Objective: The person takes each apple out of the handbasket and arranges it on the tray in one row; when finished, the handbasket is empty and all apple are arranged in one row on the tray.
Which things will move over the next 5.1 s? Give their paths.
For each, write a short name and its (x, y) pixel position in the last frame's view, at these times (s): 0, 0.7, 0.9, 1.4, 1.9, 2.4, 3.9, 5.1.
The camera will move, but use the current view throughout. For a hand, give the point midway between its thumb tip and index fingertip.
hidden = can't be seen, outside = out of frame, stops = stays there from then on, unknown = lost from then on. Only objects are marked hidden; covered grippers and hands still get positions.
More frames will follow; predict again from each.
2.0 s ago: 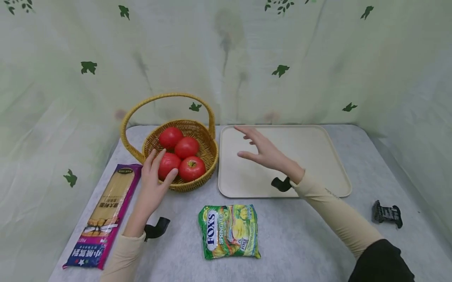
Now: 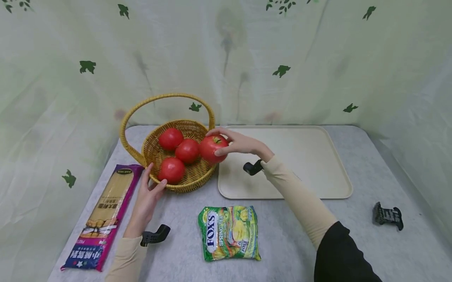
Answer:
red apple: (214, 149) (239, 149) (236, 153) stops
red apple: (172, 170) (172, 170) (172, 170) (172, 170) (172, 170) (170, 170) (191, 153) (267, 159)
right hand: (205, 144) (230, 144) (226, 149) (225, 145) (191, 146) (157, 165) (186, 148) (261, 152)

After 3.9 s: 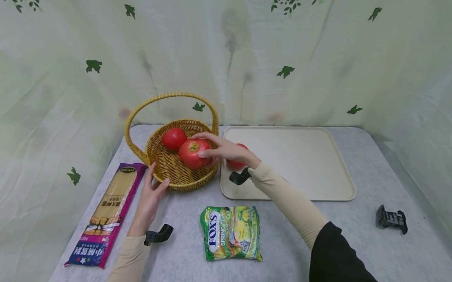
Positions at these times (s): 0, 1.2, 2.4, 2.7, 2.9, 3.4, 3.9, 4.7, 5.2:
red apple: (195, 153) (270, 159) stops
red apple: (191, 151) (191, 151) (191, 151) (191, 151) (191, 152) (191, 153) (191, 154) (192, 151) (228, 139)
right hand: (190, 147) (264, 153) (200, 140) (182, 141) (177, 142) (176, 150) (179, 152) (181, 150) (223, 139)

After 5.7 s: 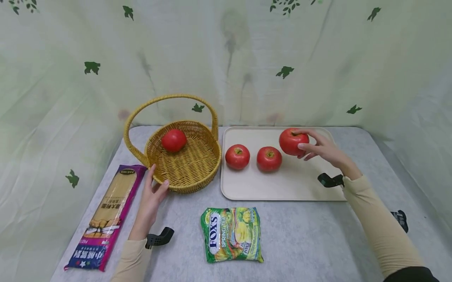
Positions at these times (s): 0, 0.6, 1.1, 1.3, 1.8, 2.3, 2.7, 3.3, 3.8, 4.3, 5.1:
red apple: (294, 142) (299, 161) stops
red apple: (174, 141) (174, 141) (174, 141) (174, 141) (174, 141) (174, 141) (173, 142) (174, 143) (175, 145) (179, 148) (179, 150)
right hand: (288, 139) (293, 160) (296, 152) (287, 146) (226, 142) (170, 135) (157, 137) (163, 140) (165, 142) (169, 147) (168, 150)

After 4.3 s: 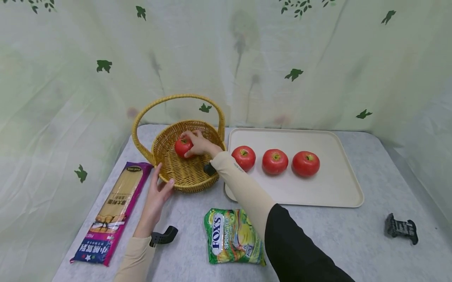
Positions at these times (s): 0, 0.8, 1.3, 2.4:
red apple: (186, 147) (186, 150) (215, 148) (345, 162)
right hand: (176, 146) (175, 149) (205, 148) (335, 159)

